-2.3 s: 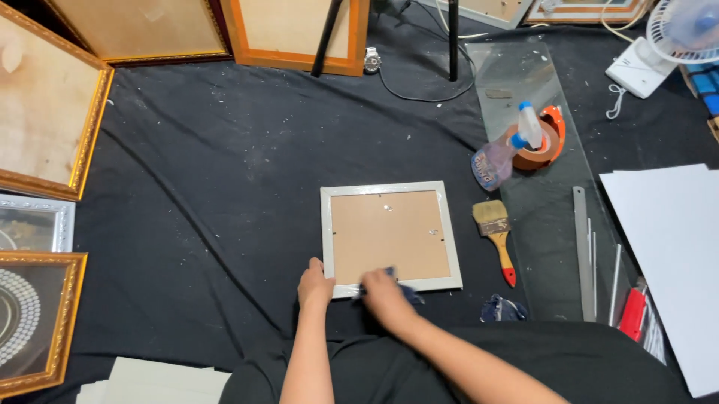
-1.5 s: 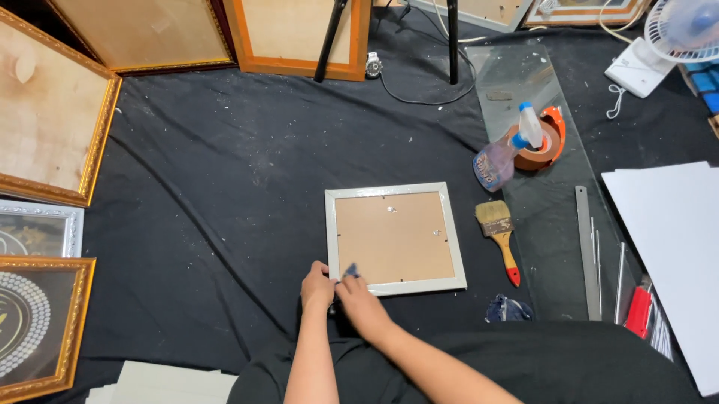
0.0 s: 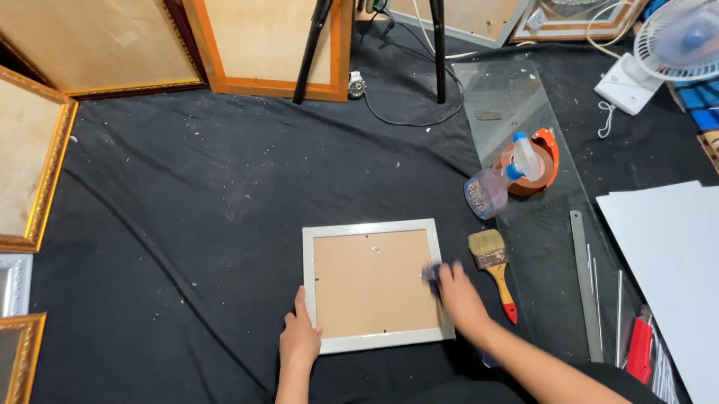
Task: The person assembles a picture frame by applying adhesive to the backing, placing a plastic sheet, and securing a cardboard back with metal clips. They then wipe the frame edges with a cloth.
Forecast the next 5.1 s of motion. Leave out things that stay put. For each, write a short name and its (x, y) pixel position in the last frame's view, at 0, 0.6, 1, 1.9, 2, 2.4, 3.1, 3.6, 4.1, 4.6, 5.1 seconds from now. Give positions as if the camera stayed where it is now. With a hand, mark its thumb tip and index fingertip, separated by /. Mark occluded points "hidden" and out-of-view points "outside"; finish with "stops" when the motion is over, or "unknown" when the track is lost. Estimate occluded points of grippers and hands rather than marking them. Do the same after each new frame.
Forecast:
dark blue wiping cloth: (435, 278) (359, 225) (397, 222) (345, 226) (316, 230) (316, 257) (320, 255) (328, 292) (329, 316) (323, 217) (348, 221)
left hand: (317, 329)/(299, 289) (319, 328)/(301, 289) (321, 328)/(302, 287) (318, 326)/(302, 287) (317, 327)/(302, 288) (314, 312)/(301, 299) (289, 289)/(307, 303) (283, 289)/(309, 303) (284, 289)/(309, 303) (324, 304)/(308, 309) (324, 310)/(312, 308)
right hand: (445, 283)/(443, 273) (353, 245)/(344, 237) (400, 230)/(394, 220) (350, 236)/(339, 222) (322, 234)/(309, 222) (323, 266)/(317, 262) (321, 267)/(310, 255) (333, 309)/(321, 298) (326, 340)/(324, 336) (330, 227)/(322, 224) (347, 232)/(337, 226)

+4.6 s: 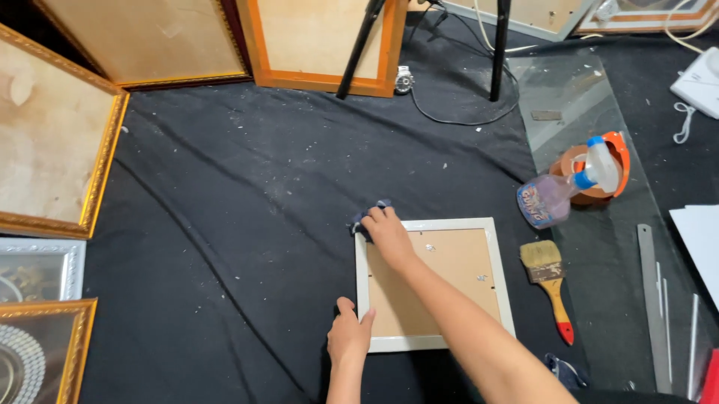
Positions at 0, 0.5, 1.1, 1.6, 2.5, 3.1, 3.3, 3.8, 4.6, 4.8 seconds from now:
dark blue wiping cloth: (368, 218) (394, 223) (486, 247) (495, 290) (506, 340) (475, 338) (407, 331) (372, 288) (379, 311) (359, 242)
left hand: (369, 309)/(352, 312) (368, 314)/(355, 311) (367, 312)/(353, 312) (368, 322)/(355, 297) (370, 318)/(354, 303) (359, 305)/(358, 321) (350, 303)/(353, 315) (335, 292)/(354, 324) (336, 289)/(354, 319) (336, 288)/(364, 326)
right hand: (375, 228)/(367, 225) (394, 234)/(383, 228) (491, 248)/(485, 234) (499, 284)/(499, 276) (499, 340)/(489, 319) (483, 341)/(481, 325) (402, 351)/(393, 340) (369, 304)/(363, 296) (365, 334)/(358, 328) (363, 255)/(355, 247)

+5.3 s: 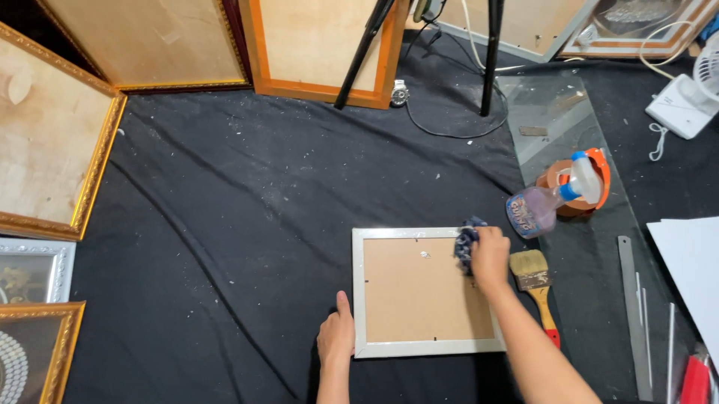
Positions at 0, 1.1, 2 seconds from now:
white picture frame with cardboard back: (427, 291) (419, 288) (472, 318)
dark blue wiping cloth: (470, 244) (461, 294) (602, 300)
left hand: (339, 293)/(357, 329) (361, 318)/(349, 322) (405, 358)/(393, 342)
right hand: (477, 242)/(475, 229) (465, 301)/(456, 297) (599, 302)/(612, 294)

